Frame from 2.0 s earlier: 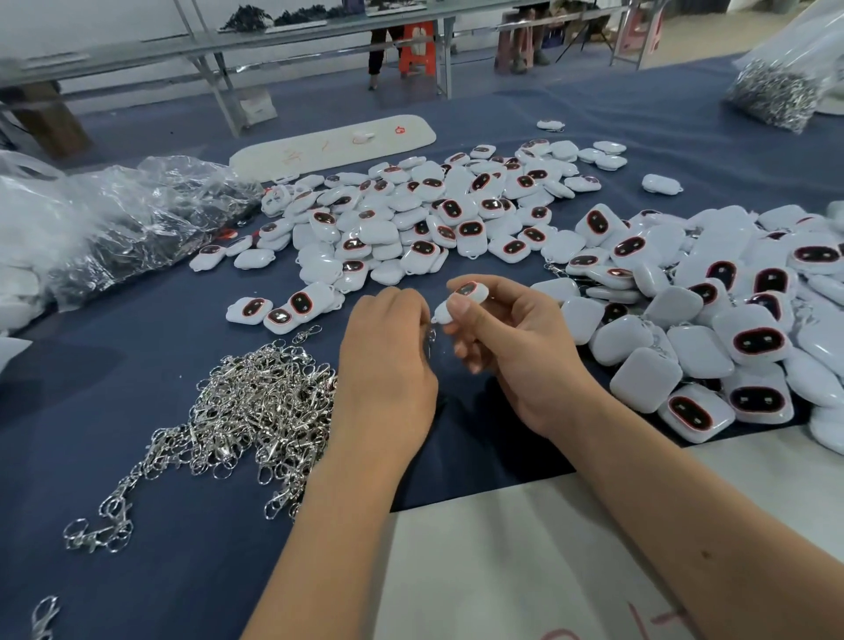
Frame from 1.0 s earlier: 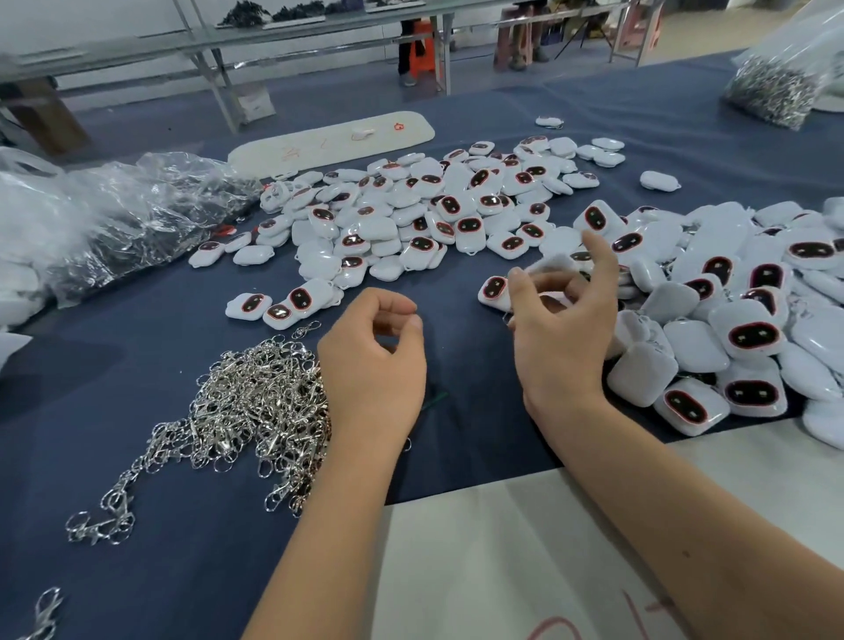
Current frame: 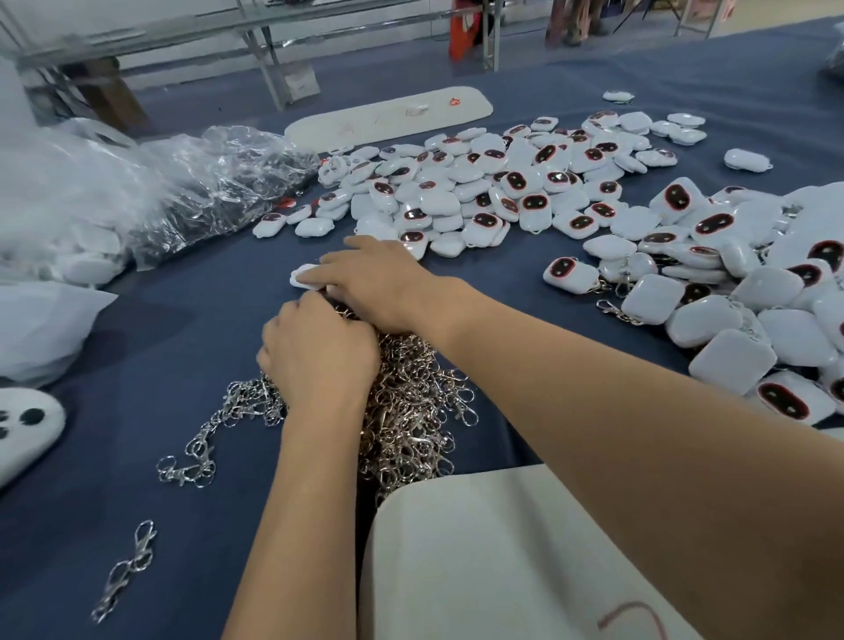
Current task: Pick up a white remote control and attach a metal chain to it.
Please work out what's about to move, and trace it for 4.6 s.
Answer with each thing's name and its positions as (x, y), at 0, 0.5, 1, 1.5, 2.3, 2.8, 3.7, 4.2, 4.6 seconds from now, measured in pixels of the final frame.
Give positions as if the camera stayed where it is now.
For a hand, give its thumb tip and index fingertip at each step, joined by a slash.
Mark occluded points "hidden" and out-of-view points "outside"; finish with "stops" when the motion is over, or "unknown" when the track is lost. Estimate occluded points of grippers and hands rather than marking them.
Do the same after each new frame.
white remote control: (402, 261) (421, 253) (498, 263) (560, 291) (578, 282) (557, 291) (555, 295) stops
white remote control: (427, 269) (454, 270) (481, 272) (500, 264) stops
metal chain with clasp: hidden hidden hidden (483, 287) (493, 283) (495, 301) (491, 304) (491, 316) (489, 307)
left hand: (339, 325)/(326, 311) (388, 307)/(389, 309) (396, 309)/(398, 311) (467, 283)/(467, 275) (473, 278)/(487, 263) (492, 297)/(498, 294) (483, 300)/(491, 298) (474, 299)/(484, 308) (478, 296)/(489, 306)
right hand: (328, 284)/(298, 274) (418, 252)/(408, 234) (507, 238)/(480, 244) (497, 287)/(489, 286) (511, 289)/(509, 282) (501, 297)/(506, 263) (498, 298)/(489, 296) stops

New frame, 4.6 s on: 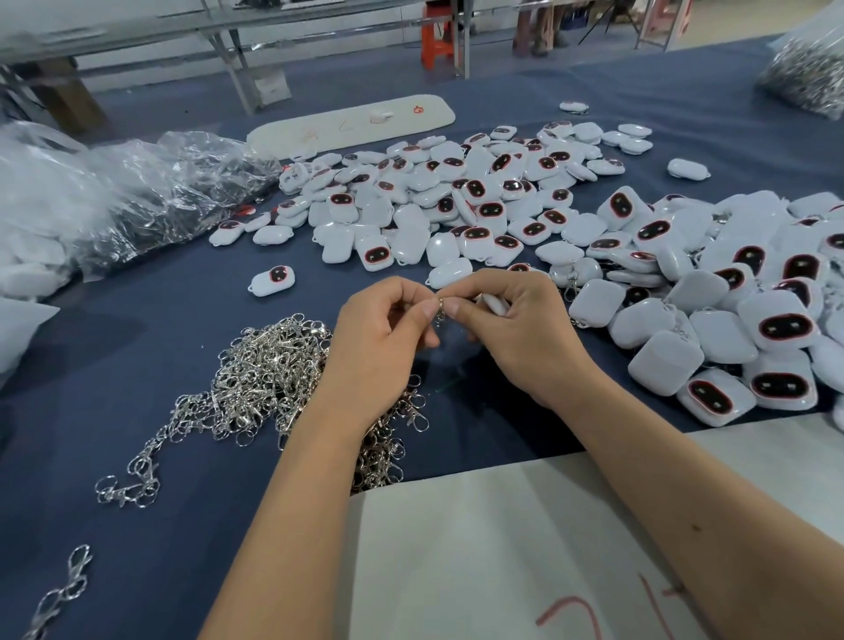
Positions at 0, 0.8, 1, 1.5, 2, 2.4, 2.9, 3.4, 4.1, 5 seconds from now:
white remote control: (493, 303) (508, 296) (506, 295) (496, 276) (498, 281) (499, 285) (502, 285) (499, 289) (507, 312) (498, 300)
metal chain with clasp: (439, 314) (450, 301) (447, 299) (461, 333) hidden hidden hidden (460, 330) (459, 336) (455, 304)
left hand: (427, 303)/(438, 313) (432, 285)/(442, 295) (428, 283)/(438, 295) (444, 315)/(450, 321) (459, 336)/(465, 333) (461, 337)/(468, 336) (462, 327)/(463, 328) (445, 300)/(455, 301) (441, 332)/(448, 329) (451, 305)/(451, 299)
right hand: (447, 306)/(438, 306) (460, 287)/(453, 288) (456, 287)/(451, 293) (476, 282)/(471, 251) (470, 265)/(494, 272) (467, 271)/(496, 277) (475, 268)/(507, 279) (482, 261)/(516, 278) (509, 290)/(483, 284) (464, 297)/(452, 295)

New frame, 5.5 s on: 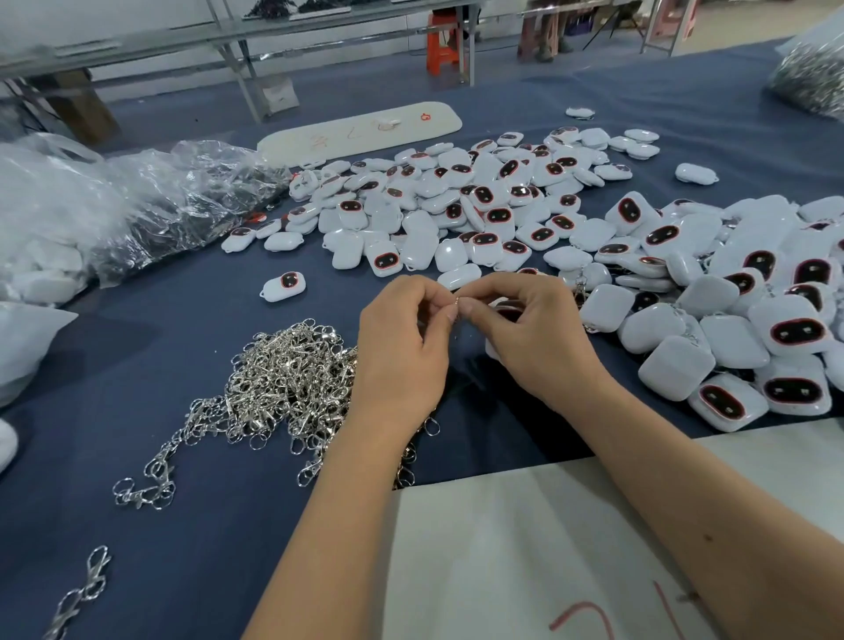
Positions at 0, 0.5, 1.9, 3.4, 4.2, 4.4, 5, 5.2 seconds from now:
white remote control: (502, 323) (506, 321) (494, 305) (509, 326) (510, 319) (510, 318) (508, 308) (508, 306)
metal chain with clasp: (456, 309) (455, 319) (452, 327) (465, 318) (468, 311) (469, 315) (458, 313) (461, 308)

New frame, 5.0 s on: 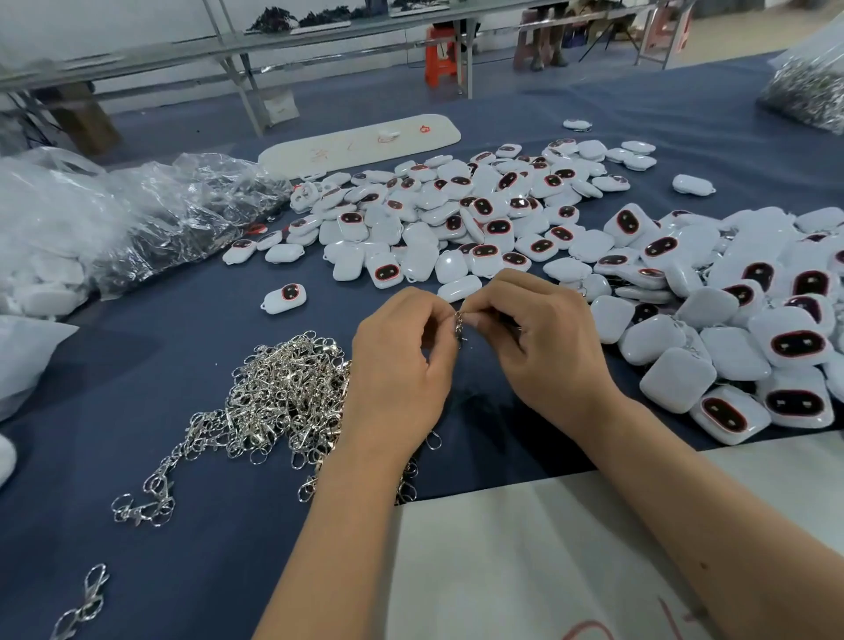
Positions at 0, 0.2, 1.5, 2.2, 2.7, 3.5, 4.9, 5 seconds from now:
white remote control: (509, 321) (509, 318) (500, 301) (499, 300) (476, 308) (494, 303) (479, 311) (477, 311)
metal chain with clasp: (459, 326) (461, 321) (476, 343) (476, 333) (466, 352) hidden hidden hidden
left hand: (447, 319)/(453, 328) (448, 317)/(454, 325) (460, 335)/(464, 346) (465, 323)/(473, 319) (455, 340)/(461, 349) (472, 319)/(470, 321) (461, 318)/(457, 334) (454, 322)/(455, 336)
right hand: (477, 308)/(472, 316) (473, 312)/(471, 315) (482, 301)/(482, 284) (488, 289)/(491, 282) (473, 308)/(468, 297) (484, 275)/(521, 302) (462, 306)/(463, 300) (460, 307)/(461, 303)

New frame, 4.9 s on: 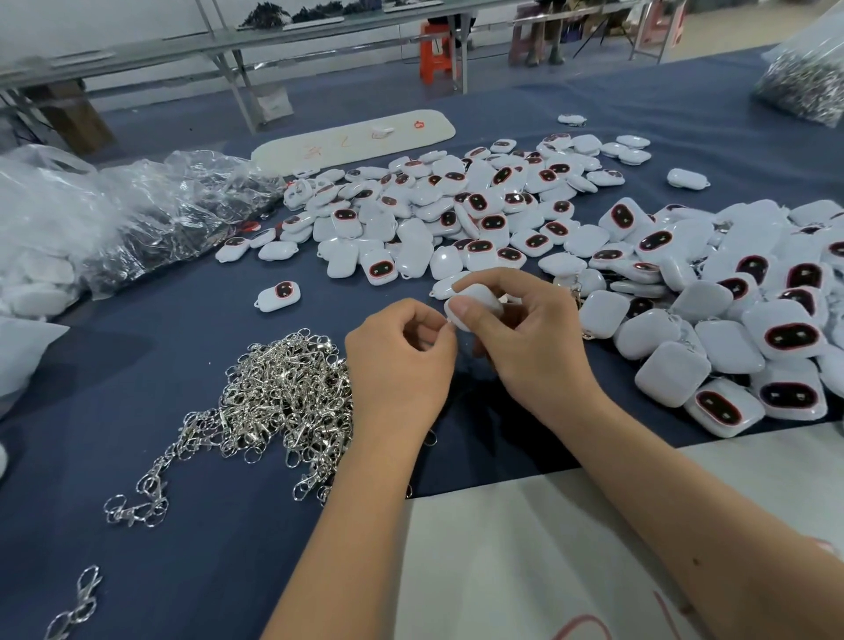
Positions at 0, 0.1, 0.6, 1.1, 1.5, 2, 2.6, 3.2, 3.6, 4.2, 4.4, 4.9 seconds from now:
white remote control: (473, 306) (472, 307) (482, 305) (482, 303) (482, 300) (558, 270) (563, 264) stops
white remote control: hidden hidden hidden hidden hidden (485, 300) (471, 301) (456, 335) (484, 323) (513, 307) (512, 310) (498, 318)
metal chain with clasp: hidden hidden (454, 324) (462, 316) (464, 323) (520, 305) (587, 281) stops
metal chain with clasp: hidden hidden hidden hidden hidden hidden hidden hidden hidden (446, 299) (457, 304) (455, 331)
left hand: (456, 313)/(451, 330) (449, 318)/(450, 332) (452, 334)/(457, 338) (450, 323)/(457, 328) (467, 329)/(463, 303) (454, 322)/(459, 323) (471, 355)/(461, 312) (400, 350)/(400, 330) (420, 323)/(432, 319) (420, 307)/(422, 306) (430, 309)/(432, 306) (443, 314)/(449, 322)
right hand: (457, 302)/(457, 296) (455, 302)/(455, 299) (474, 284)/(474, 302) (480, 278)/(483, 310) (488, 271)/(475, 278) (567, 244)/(568, 244) (472, 311)/(464, 279) (442, 354)/(434, 295) (453, 327)/(444, 301) (468, 296)/(466, 302) (470, 304)/(465, 302) (463, 312)/(457, 308)

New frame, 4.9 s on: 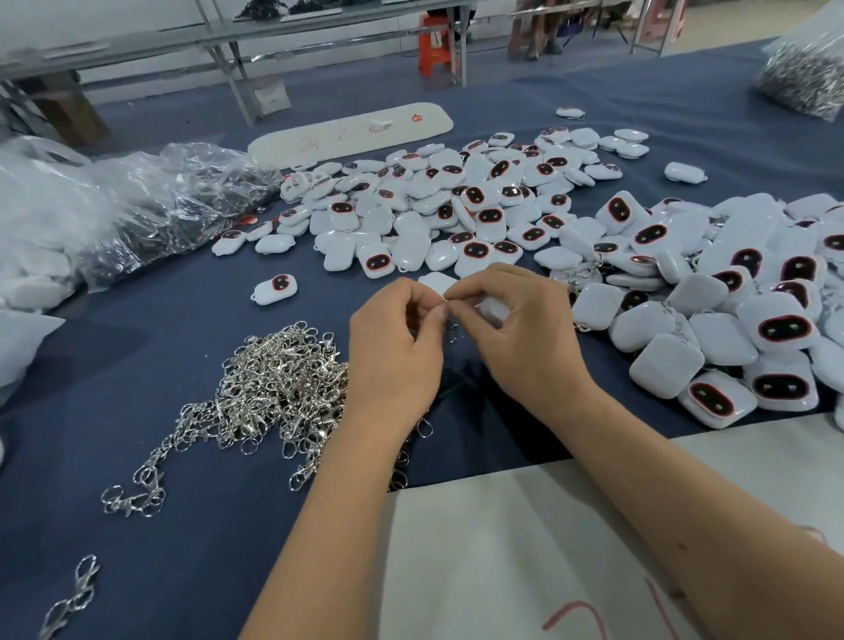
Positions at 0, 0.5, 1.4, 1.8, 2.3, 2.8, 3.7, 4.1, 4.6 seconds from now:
white remote control: (493, 310) (501, 306) (490, 308) (483, 318) (493, 305) (496, 306) (500, 307) (497, 304) (495, 283)
metal chain with clasp: (451, 323) (448, 311) (447, 316) (447, 314) (447, 305) (448, 306) (450, 306) (458, 314) (459, 324)
right hand: (459, 304)/(452, 300) (457, 298)/(449, 302) (458, 302)/(446, 304) (452, 303)/(441, 313) (463, 300)/(451, 302) (461, 291)/(451, 307) (461, 305)/(450, 307) (460, 296)/(453, 298) (473, 293)/(487, 263)

